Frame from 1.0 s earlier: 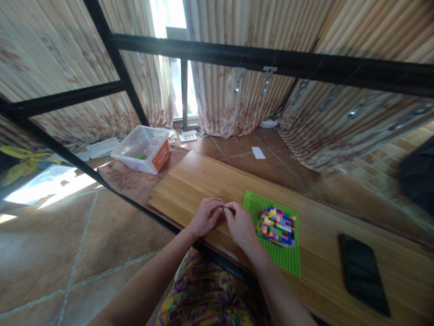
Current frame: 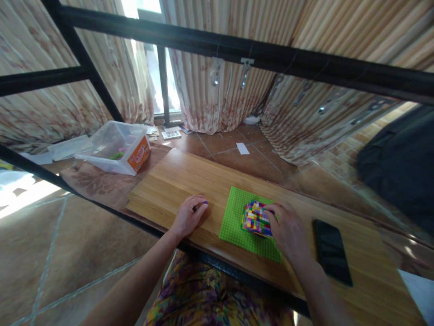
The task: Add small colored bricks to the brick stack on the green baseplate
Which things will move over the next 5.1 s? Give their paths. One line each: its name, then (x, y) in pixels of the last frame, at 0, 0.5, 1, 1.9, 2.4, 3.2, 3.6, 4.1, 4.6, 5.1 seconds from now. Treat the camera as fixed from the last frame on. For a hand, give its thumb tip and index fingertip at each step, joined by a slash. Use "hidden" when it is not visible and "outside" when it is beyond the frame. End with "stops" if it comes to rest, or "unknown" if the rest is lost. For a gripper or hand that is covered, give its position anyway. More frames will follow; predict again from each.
small lilac brick: (205, 206) (205, 205) (205, 203) (206, 204) (204, 201) (266, 213) (266, 208) hidden hidden hidden
right hand: (268, 211)/(263, 211) (263, 206)/(262, 208) (264, 205)/(262, 204) (265, 203)/(262, 203) (208, 208)/(204, 202) (268, 216)/(264, 213) (267, 210)/(264, 210) (268, 208)/(265, 211) (267, 206)/(266, 209) (264, 203)/(261, 205)

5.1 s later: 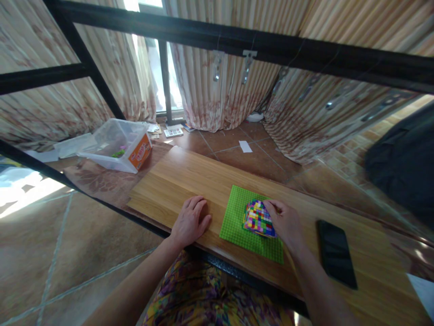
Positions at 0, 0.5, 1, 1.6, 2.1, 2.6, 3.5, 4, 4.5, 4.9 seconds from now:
handful of small colored bricks: hidden hidden (191, 212) hidden hidden hidden hidden (202, 200) (194, 207) (188, 213)
left hand: (209, 216)/(209, 203) (206, 215)/(207, 201) (166, 219)/(170, 211) (178, 221)/(180, 213) (185, 211)/(186, 207) (190, 206)/(191, 201) (180, 193)/(185, 196) (198, 187)/(194, 186) (194, 192)/(190, 193) (193, 204)/(195, 205)
right hand: (266, 202)/(262, 205) (266, 203)/(262, 205) (188, 216)/(195, 203) (192, 204)/(193, 207) (195, 199)/(197, 201) (198, 196)/(199, 198) (178, 192)/(174, 196) (213, 189)/(209, 191) (207, 201)/(203, 201) (194, 203)/(192, 197)

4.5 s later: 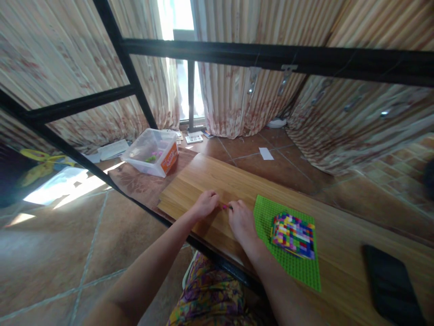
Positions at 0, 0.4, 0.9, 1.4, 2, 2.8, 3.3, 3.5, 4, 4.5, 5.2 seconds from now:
handful of small colored bricks: (221, 214) (215, 219) (217, 222) (213, 224) (209, 228) (243, 238) (245, 238) (245, 237) (245, 238) (244, 239) (243, 241)
small magenta brick: hidden hidden hidden (224, 208) (224, 208) (308, 224) (300, 221) (310, 225) hidden hidden hidden
left hand: (220, 198)/(217, 200) (220, 211)/(222, 212) (220, 208)/(224, 213) (223, 215)/(222, 227) (210, 214)/(215, 216) (251, 229)/(251, 232) (253, 229)/(251, 233) (252, 229)/(251, 232) (252, 230)/(252, 233) (251, 229)/(252, 233) (248, 232)/(245, 245)
right hand: (232, 209)/(227, 209) (223, 210)/(220, 204) (226, 212)/(223, 209) (223, 219)/(220, 219) (225, 206)/(224, 206) (315, 228)/(303, 223) (306, 222)/(298, 222) (314, 225)/(308, 225) (307, 220)/(308, 221) (306, 219)/(301, 219) (250, 237)/(245, 235)

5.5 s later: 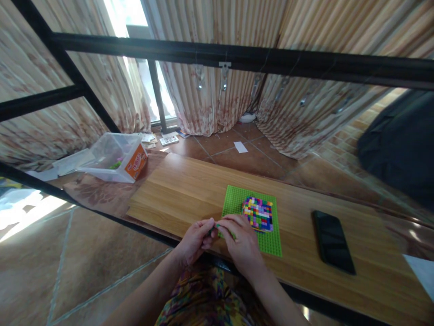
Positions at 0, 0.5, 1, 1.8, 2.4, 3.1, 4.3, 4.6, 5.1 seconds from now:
left hand: (215, 220)/(216, 233) (216, 220)/(220, 226) (216, 219)/(221, 226) (216, 217)/(222, 224) (221, 226)/(223, 226) (217, 223)/(223, 222) stops
right hand: (221, 226)/(217, 227) (272, 208)/(268, 205) (266, 205)/(265, 203) (264, 203)/(264, 199) (262, 201)/(262, 201) (246, 230)/(239, 225) (272, 206)/(268, 207) (270, 204)/(266, 204) (266, 205)/(265, 203)

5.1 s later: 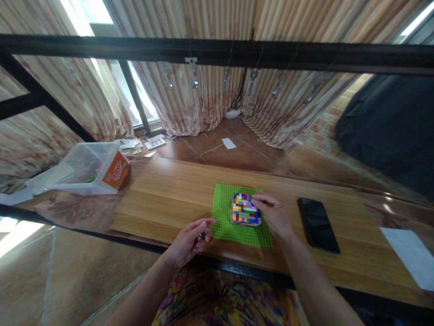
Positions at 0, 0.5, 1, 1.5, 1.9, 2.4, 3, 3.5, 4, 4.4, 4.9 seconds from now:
small red brick: hidden hidden (201, 226) (199, 227) (199, 227) (199, 226) (200, 226) (200, 226) (199, 226) (200, 227) (221, 219)
left hand: (206, 224)/(214, 223) (207, 223)/(215, 223) (199, 218)/(210, 218) (192, 216)/(209, 217) (191, 216)/(209, 217) (194, 217)/(211, 216) (196, 218)/(210, 215) (196, 218)/(211, 216) (196, 218)/(211, 216) stops
right hand: (252, 201)/(252, 198) (251, 200)/(251, 195) (257, 206)/(255, 202) (210, 230)/(204, 227) (208, 229)/(206, 231) (245, 219)/(241, 210) (259, 202)/(257, 199) (256, 202)/(257, 195) (255, 202)/(257, 192) (222, 222)/(217, 220) (199, 227)/(195, 229)

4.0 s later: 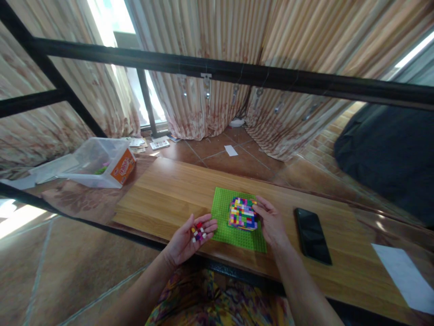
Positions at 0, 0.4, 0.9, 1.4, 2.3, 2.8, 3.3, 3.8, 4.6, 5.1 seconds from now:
small red brick: (199, 225) (200, 226) (220, 220) (245, 212) (256, 203) (253, 201) (251, 201) hidden hidden hidden
small white brick: hidden hidden hidden (202, 229) (202, 229) (202, 229) (202, 228) (202, 229) (223, 227) (255, 207)
right hand: (254, 206)/(257, 198) (222, 222)/(217, 219) (199, 226)/(195, 227) (248, 212)/(244, 209) (257, 203)/(256, 203) (255, 203)/(251, 203) (252, 204)/(249, 203) (225, 230)/(220, 227) (222, 230)/(222, 229) (255, 207)/(252, 206)

